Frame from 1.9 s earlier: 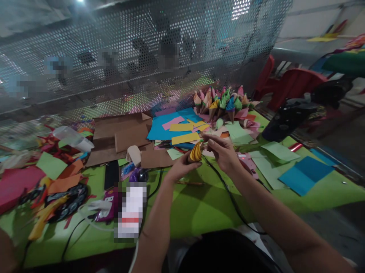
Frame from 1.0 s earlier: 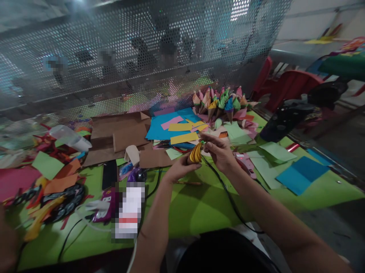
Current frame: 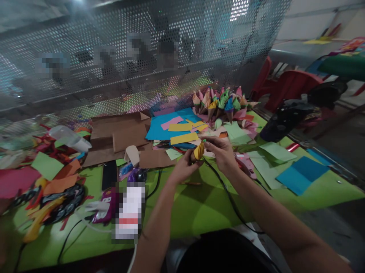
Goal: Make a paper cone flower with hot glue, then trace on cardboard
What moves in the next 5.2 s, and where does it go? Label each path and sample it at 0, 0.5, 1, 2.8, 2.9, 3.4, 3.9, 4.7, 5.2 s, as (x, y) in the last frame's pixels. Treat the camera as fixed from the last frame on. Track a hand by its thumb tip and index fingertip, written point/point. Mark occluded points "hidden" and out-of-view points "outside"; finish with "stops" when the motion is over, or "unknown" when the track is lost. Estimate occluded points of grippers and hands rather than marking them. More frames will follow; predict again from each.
yellow paper flower in brown cone: (197, 153) (183, 145) (180, 147) (174, 151) stops
shiny green ribbon bundle: hidden (182, 176) (182, 176) (182, 176) (182, 176) (179, 171) (178, 160) (184, 164) (183, 165)
left hand: (202, 163)/(199, 152) (187, 151)/(185, 150) (185, 153)/(182, 151) (196, 206)/(193, 192) (186, 193)/(187, 178) (180, 175)/(181, 166) (180, 164)/(180, 158) (183, 164)/(186, 165) (185, 163)/(187, 165)
right hand: (203, 143)/(203, 140) (207, 139)/(202, 138) (207, 140)/(202, 143) (208, 139)/(204, 142) (208, 139)/(204, 142) (205, 141)/(202, 144) (194, 154)/(192, 152) (189, 162)/(189, 160) (190, 164)/(190, 161)

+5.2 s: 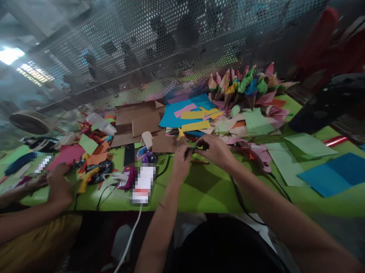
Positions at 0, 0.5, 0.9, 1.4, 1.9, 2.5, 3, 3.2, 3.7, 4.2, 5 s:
shiny green ribbon bundle: (190, 151) (190, 149) (189, 150) (189, 152) (189, 152) (188, 152) (189, 152) (188, 152) (188, 151) (187, 150) (174, 153)
left hand: (191, 149)/(193, 151) (192, 151)/(192, 148) (189, 152)/(189, 149) (189, 151)/(190, 149) (189, 151)/(189, 150) (189, 152)/(189, 151) (190, 153)/(190, 151) (188, 154)/(189, 150) (190, 152)/(192, 148) (188, 152)/(189, 147) (175, 156)/(172, 148)

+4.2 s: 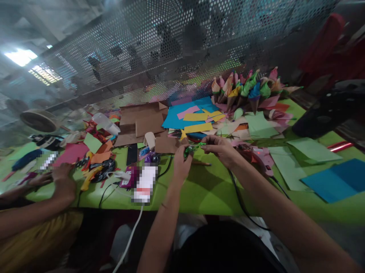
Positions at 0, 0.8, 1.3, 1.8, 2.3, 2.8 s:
shiny green ribbon bundle: (189, 151) (176, 153) (172, 157) stops
left hand: (190, 153)/(191, 148) (177, 156)/(174, 149) (199, 148)/(197, 141) (198, 143)/(197, 139) (197, 145)/(198, 145) (200, 147)/(197, 148)

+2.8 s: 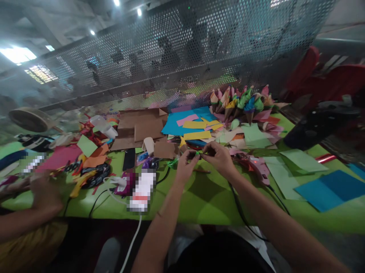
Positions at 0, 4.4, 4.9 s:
right hand: (201, 154)/(204, 154) (155, 188)/(157, 158) (153, 189)/(156, 162)

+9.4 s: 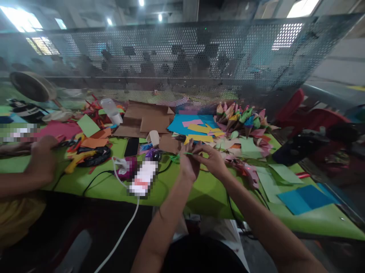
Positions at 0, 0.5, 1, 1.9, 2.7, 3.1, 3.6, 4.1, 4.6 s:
yellow paper flower in brown cone: (187, 140) (186, 142) (187, 143) (197, 144) (201, 144) (202, 145) (202, 147) stops
small green ribbon strip: (189, 154) (206, 147) (205, 146) (202, 149) (203, 147) (205, 148) (204, 148) (203, 150) hidden
left hand: (184, 141)/(194, 138) (191, 146)/(183, 147) (188, 149)/(182, 148) (201, 153)/(194, 145) (202, 150)/(198, 146) (200, 145)/(200, 146) stops
right hand: (192, 154)/(193, 154) (210, 146)/(211, 146) (209, 149)/(209, 150) (207, 151)/(206, 152) (208, 149)/(207, 151) (208, 149)/(207, 150) (207, 150)/(206, 151) (209, 150)/(208, 151) (206, 151)/(208, 151)

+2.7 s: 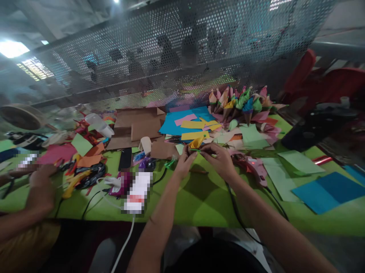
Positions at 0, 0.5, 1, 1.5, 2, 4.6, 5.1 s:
left hand: (196, 152)/(193, 147) (192, 148)/(195, 147) stops

